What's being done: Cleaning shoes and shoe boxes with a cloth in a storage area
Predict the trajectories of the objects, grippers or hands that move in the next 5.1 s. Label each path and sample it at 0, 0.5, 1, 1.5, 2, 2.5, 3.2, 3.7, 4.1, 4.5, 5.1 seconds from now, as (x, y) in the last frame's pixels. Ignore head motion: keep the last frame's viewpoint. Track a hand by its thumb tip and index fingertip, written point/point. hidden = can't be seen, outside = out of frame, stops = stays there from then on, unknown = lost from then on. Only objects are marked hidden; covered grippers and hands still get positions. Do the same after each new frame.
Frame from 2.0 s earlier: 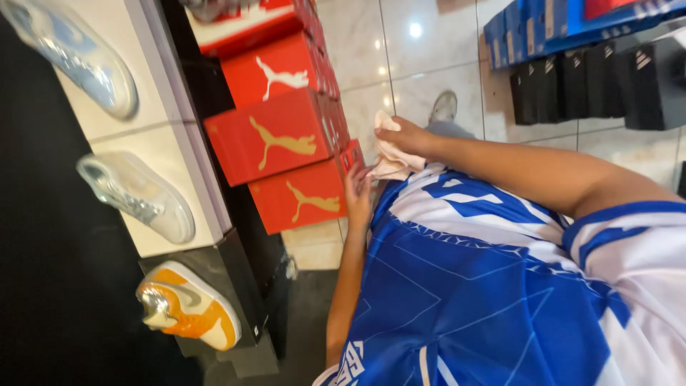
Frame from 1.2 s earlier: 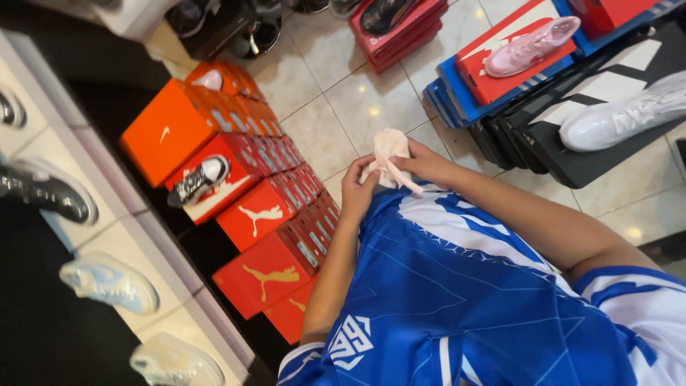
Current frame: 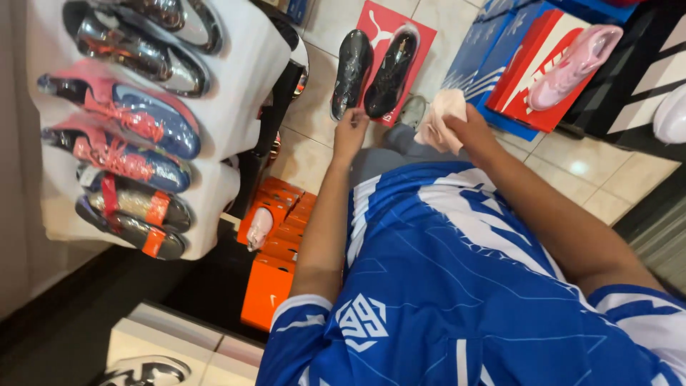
pale peach cloth: (442, 121) (440, 137) (426, 168) (391, 192) (447, 224) (475, 272) (548, 340) (510, 320) (613, 364) outside (589, 376)
black plastic-wrapped sneaker: (352, 73) (356, 64) (357, 76) (413, 126) (511, 144) (563, 203) (563, 193) (614, 188) outside (567, 246) (618, 233)
left hand: (367, 116)/(364, 110) (357, 102)/(336, 82) (357, 86)/(344, 75) (332, 75)/(387, 66) (426, 139)/(440, 151) (487, 202)/(513, 235) (483, 230)/(530, 178) (507, 267)/(534, 176) (503, 304)/(557, 243) (489, 265)/(551, 227) (427, 246)/(516, 174)
right hand: (444, 113)/(449, 106) (445, 131)/(450, 124) (431, 165)/(441, 158) (427, 149)/(440, 125) (400, 238)/(432, 220) (434, 306)/(454, 267) (520, 361)/(607, 320) (461, 339)/(489, 318) (574, 352)/outside outside (621, 335)/(673, 373)

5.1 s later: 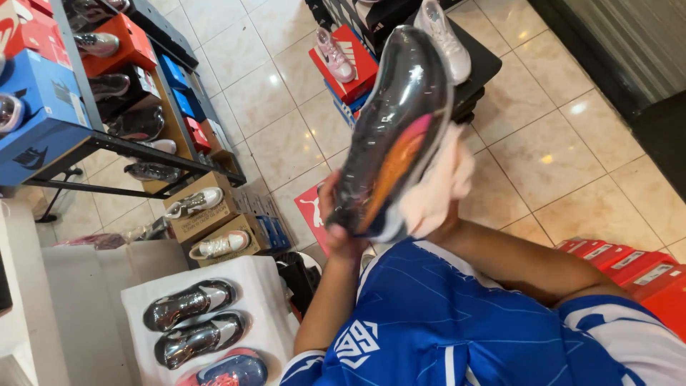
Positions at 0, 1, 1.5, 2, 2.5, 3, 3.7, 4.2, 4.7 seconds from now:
pale peach cloth: (439, 184) (412, 162) (428, 206) (578, 172) outside outside outside (642, 383) (586, 354)
black plastic-wrapped sneaker: (394, 134) (339, 121) (392, 143) (629, 62) outside outside outside outside outside
left hand: (336, 232)/(332, 168) (381, 222)/(336, 152) (365, 175)/(386, 160) (546, 141)/(524, 105) (666, 81)/outside outside outside (630, 356)/(647, 359) (607, 362)/(630, 363)
right hand: (409, 157)/(435, 141) (393, 136)/(401, 116) (431, 210)/(435, 170) (569, 176)/(603, 145) outside outside outside outside (619, 379)/outside

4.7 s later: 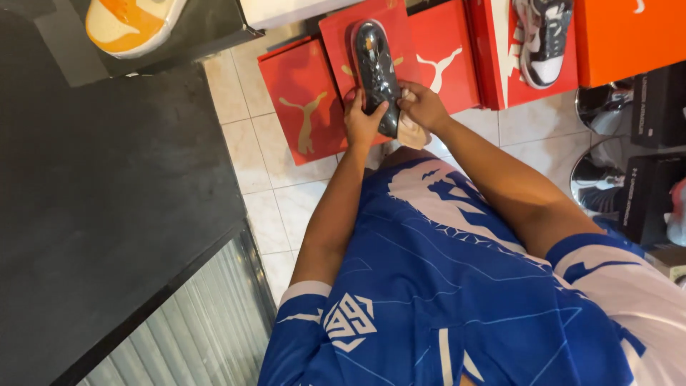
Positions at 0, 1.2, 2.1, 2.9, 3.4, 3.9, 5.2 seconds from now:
pale peach cloth: (412, 127) (378, 215) (529, 298) (522, 310) (517, 318) (514, 310) (473, 149)
black plastic-wrapped sneaker: (376, 75) (386, 117) stops
black plastic-wrapped sneaker: (559, 291) (559, 291) (559, 291) (559, 291) (546, 300) (557, 310) (473, 207)
left hand: (386, 103)/(359, 89) (373, 209)/(375, 193) (520, 290)/(529, 282) (561, 278)/(559, 275) (534, 282)/(553, 278) (548, 301)/(551, 295) (516, 207)/(455, 212)
right hand: (394, 98)/(397, 80) (372, 225)/(399, 195) (536, 308)/(546, 299) (529, 317)/(514, 316) (521, 324)/(506, 322) (517, 316)/(496, 315) (474, 186)/(446, 160)

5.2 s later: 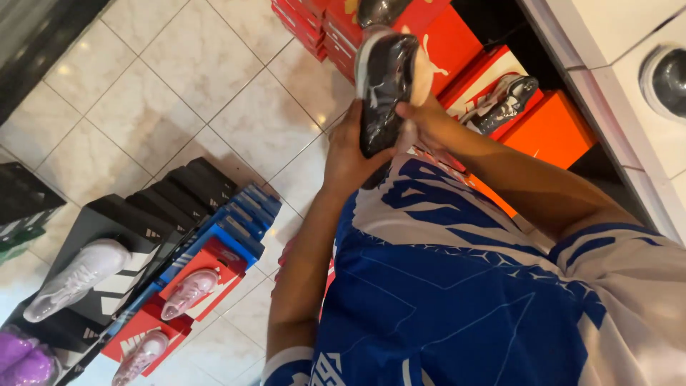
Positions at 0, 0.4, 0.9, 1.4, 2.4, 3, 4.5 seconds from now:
pale peach cloth: (421, 80) (381, 25) (427, 28) (468, 55) (450, 69) (299, 182) (243, 352)
black plastic-wrapped sneaker: (385, 91) (339, 52) (384, 53) (432, 73) (433, 54) (394, 62) (394, 62)
red Puma shoe box with white logo: (310, 283) (310, 283) (310, 283) (310, 283) (310, 283) (310, 283) (295, 325)
left hand: (396, 148)/(360, 96) (316, 124)/(281, 107) (342, 129)/(329, 114) (311, 157)/(307, 148) (424, 94)/(437, 75) (324, 229)/(319, 224) (339, 320)/(342, 304)
right hand: (389, 104)/(392, 72) (358, 36)/(351, 24) (396, 58)/(403, 22) (432, 64)/(457, 65) (431, 80)/(435, 78) (307, 201)/(301, 187) (257, 362)/(243, 355)

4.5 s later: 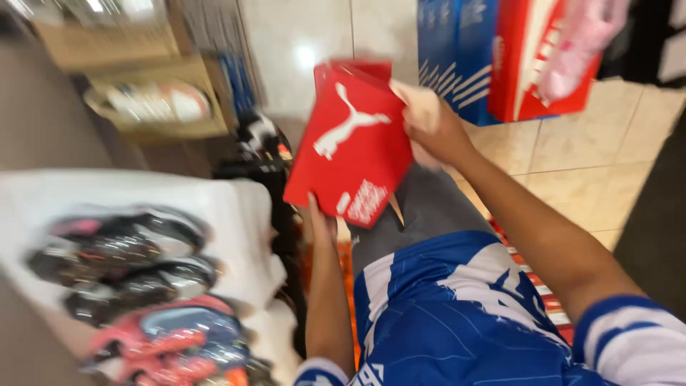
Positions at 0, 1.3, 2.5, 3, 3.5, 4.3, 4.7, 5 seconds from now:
pale peach cloth: (419, 113) outside (639, 330) (627, 333) (654, 370) (595, 362) (578, 341) (601, 317)
red Puma shoe box with white logo: (349, 145) outside (590, 322) (613, 322) (622, 333) (620, 325) (626, 343) (613, 335)
left hand: (309, 187)/(312, 180) outside (652, 301)/(645, 288) (652, 328)/(643, 316) (652, 344)/(643, 323) (645, 334)/(640, 316) (653, 347)/(651, 334) (640, 335)/(637, 328)
right hand: (387, 124)/(398, 85) outside (642, 323)/(646, 331) (630, 322)/(637, 333) (665, 378)/(640, 359) (610, 349)/(593, 360) (594, 349)/(568, 331) (603, 331)/(587, 311)

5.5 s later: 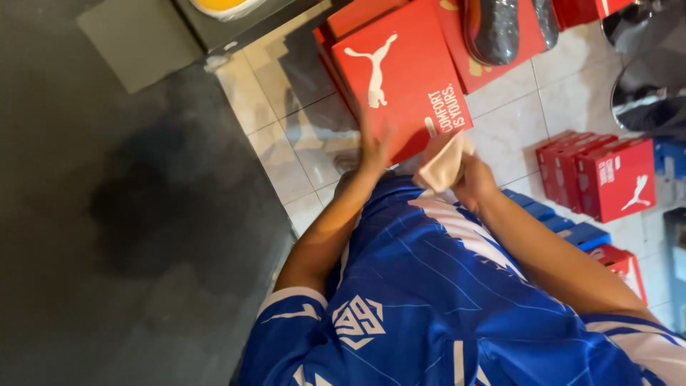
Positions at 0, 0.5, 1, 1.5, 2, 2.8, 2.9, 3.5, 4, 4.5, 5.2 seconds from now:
pale peach cloth: (444, 163) (363, 126) (353, 129) (353, 138) (380, 123) (318, 77) (338, 121) (355, 115) (426, 101) (503, 154) (450, 147)
red Puma shoe box with white logo: (401, 81) (398, 85) (400, 80) (414, 81) (406, 91) (373, 105) (373, 105) (382, 104) (391, 83) (379, 82) (396, 106)
left hand: (390, 121)/(365, 99) (355, 120)/(347, 100) (361, 127)/(353, 114) (350, 142)/(346, 134) (330, 148)/(303, 133) (328, 138)/(316, 121) (322, 139)/(312, 124) (340, 127)/(322, 115) (371, 105)/(339, 93) (359, 102)/(331, 102) (363, 134)/(344, 148)
right hand: (449, 145)/(438, 147) (416, 124)/(435, 61) (417, 119)/(434, 57) (442, 132)/(436, 81) (388, 104)/(380, 100) (322, 120)/(307, 98) (338, 156)/(317, 131) (358, 148)/(344, 132) (449, 90)/(437, 89) (478, 136)/(472, 129) (437, 113)/(429, 109)

